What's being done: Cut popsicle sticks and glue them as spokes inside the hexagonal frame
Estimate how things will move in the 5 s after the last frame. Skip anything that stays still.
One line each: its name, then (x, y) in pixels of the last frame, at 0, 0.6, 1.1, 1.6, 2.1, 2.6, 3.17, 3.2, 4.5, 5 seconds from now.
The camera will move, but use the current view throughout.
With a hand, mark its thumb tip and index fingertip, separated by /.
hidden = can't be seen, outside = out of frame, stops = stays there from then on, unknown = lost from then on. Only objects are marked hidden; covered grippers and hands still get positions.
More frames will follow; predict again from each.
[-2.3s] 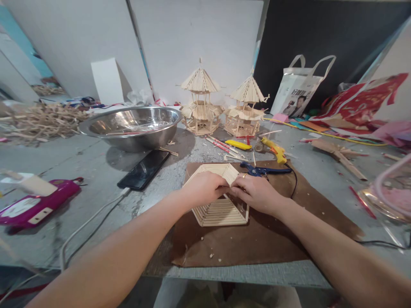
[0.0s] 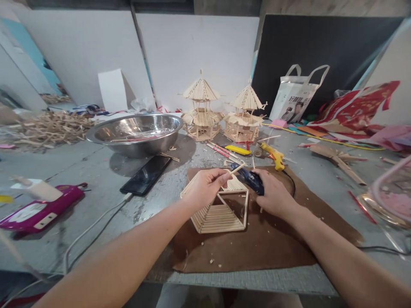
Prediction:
blue cutting pliers: (252, 180) (246, 183) (246, 183) (246, 185) (252, 177) (269, 165) (273, 163) (274, 162) (276, 159) (273, 164)
thin wooden stick: (235, 170) (241, 174) (241, 175) (242, 175) (237, 172) (213, 163) hidden hidden (212, 163) (212, 163)
thin wooden stick: (261, 210) (261, 210) (261, 210) (261, 210) (261, 210) (261, 210) (261, 210) (261, 210) (266, 199) (248, 185)
left hand: (229, 176)/(230, 183) (235, 180)/(235, 186) (236, 180)/(233, 187) (237, 181)/(232, 191) (230, 179)/(228, 186) (207, 166)/(207, 168) (221, 158)/(220, 162) (225, 158)/(223, 162) (272, 204)/(264, 196) (241, 191)/(243, 191)
right hand: (260, 194)/(250, 174) (254, 197)/(247, 179) (254, 197)/(246, 181) (254, 197)/(247, 184) (257, 188)/(251, 171) (270, 175)/(271, 160) (268, 172)/(274, 163) (269, 170)/(275, 161) (271, 168)/(276, 156) (267, 171)/(272, 158)

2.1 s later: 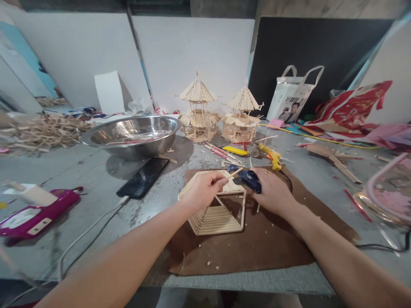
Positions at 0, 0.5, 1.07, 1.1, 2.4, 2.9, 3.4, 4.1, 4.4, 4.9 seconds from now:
blue cutting pliers: (249, 178) (265, 166) (270, 163) (271, 163) (273, 160) (269, 164) (260, 172) (257, 180) (252, 179) (258, 179)
thin wooden stick: (234, 174) (211, 164) hidden hidden (209, 164) stops
thin wooden stick: (258, 208) (258, 208) (258, 208) (258, 208) (263, 200) (243, 187) (229, 196) (227, 200) stops
left hand: (227, 180)/(226, 187) (205, 167)/(205, 169) (219, 159)/(218, 163) (222, 159)/(221, 163) (269, 204)/(262, 197) (238, 192)/(240, 192) (230, 201)/(229, 202) (226, 204)/(226, 205) stops
right hand: (254, 189)/(249, 172) (267, 176)/(268, 161) (265, 173)/(271, 164) (266, 171)/(272, 162) (268, 168)/(273, 156) (264, 172)/(269, 159) (257, 181)/(259, 166) (254, 186)/(264, 173) (248, 186)/(245, 177) (237, 202)/(237, 203)

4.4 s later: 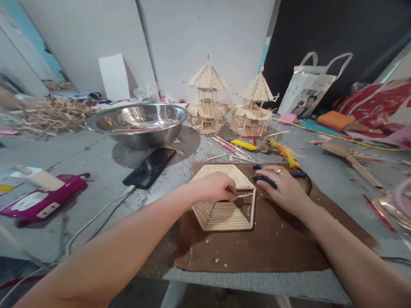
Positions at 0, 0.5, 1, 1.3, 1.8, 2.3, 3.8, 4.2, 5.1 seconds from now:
left hand: (235, 199)/(235, 198) (234, 199)/(236, 199) (229, 200)/(230, 200) (228, 200)/(230, 201) (227, 202)/(230, 202) (227, 201)/(230, 201) (230, 199)/(232, 201) (236, 190)/(230, 195) (237, 188)/(234, 193)
right hand: (259, 182)/(255, 173) (247, 198)/(246, 199) (249, 198)/(249, 200) (247, 200)/(247, 201) (247, 200)/(247, 202) (247, 201)/(246, 201) (236, 200)/(235, 203) (242, 191)/(243, 194) (246, 188)/(246, 191)

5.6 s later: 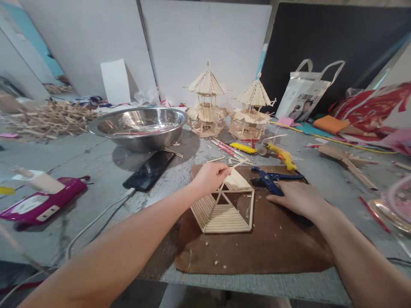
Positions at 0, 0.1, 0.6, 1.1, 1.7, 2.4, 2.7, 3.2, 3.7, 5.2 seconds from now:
blue cutting pliers: (270, 181) (269, 180) (288, 150) (295, 153) (278, 165) (256, 181) (255, 181) (255, 182) (256, 182) (240, 169)
thin wooden stick: (234, 166) (236, 164) (242, 161) (245, 168) (241, 159) (251, 169) (251, 170) (251, 170) (251, 170) (226, 167)
left hand: (230, 171)/(228, 178) (231, 170)/(229, 178) (236, 168)/(237, 175) (240, 175)/(240, 185) (236, 167)/(234, 178) (240, 176)/(237, 188) (241, 177)/(238, 190) (242, 177)/(237, 192) (243, 178)/(235, 192) (229, 167)/(223, 178)
right hand: (270, 194)/(280, 194) (271, 190)/(278, 193) (278, 172)/(282, 175) (283, 179)/(266, 171) (271, 181)/(270, 168) (259, 194)/(254, 175) (259, 194)/(254, 176) (258, 195)/(254, 178) (261, 195)/(254, 178) (241, 181)/(241, 181)

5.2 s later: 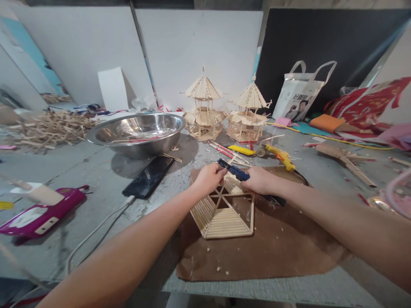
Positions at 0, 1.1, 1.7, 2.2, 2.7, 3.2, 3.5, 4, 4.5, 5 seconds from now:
blue cutting pliers: (239, 173) (261, 179) (260, 181) (259, 182) (259, 181) (257, 181) (255, 183) stops
thin wooden stick: (225, 170) (230, 203) (228, 204) (228, 204) (228, 204) (233, 177) stops
left hand: (228, 171)/(222, 182) (229, 206)/(227, 207) (226, 208)/(224, 208) (226, 208)/(224, 209) (228, 207)/(223, 208) (239, 181)/(235, 183) (239, 182)/(234, 184) (237, 183)/(238, 182) stops
right hand: (241, 184)/(240, 184) (262, 185)/(263, 178) (259, 188)/(262, 181) (259, 188)/(261, 181) (261, 189)/(260, 178) (258, 192)/(254, 174) (259, 194)/(253, 177) (258, 195)/(254, 179) stops

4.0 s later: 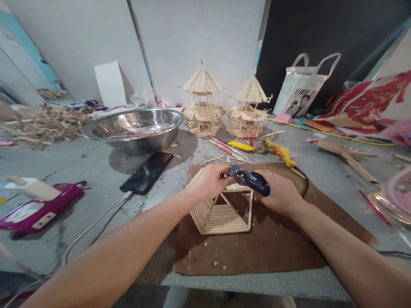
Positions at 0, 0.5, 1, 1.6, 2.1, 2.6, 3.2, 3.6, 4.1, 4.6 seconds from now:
left hand: (235, 179)/(236, 178) (236, 180)/(236, 179) (236, 180)/(237, 180) (236, 180)/(237, 180) (235, 179)/(237, 181) (234, 180)/(235, 187) (236, 180)/(237, 186) (238, 180)/(235, 187) (240, 178)/(232, 188) (238, 177)/(230, 188)

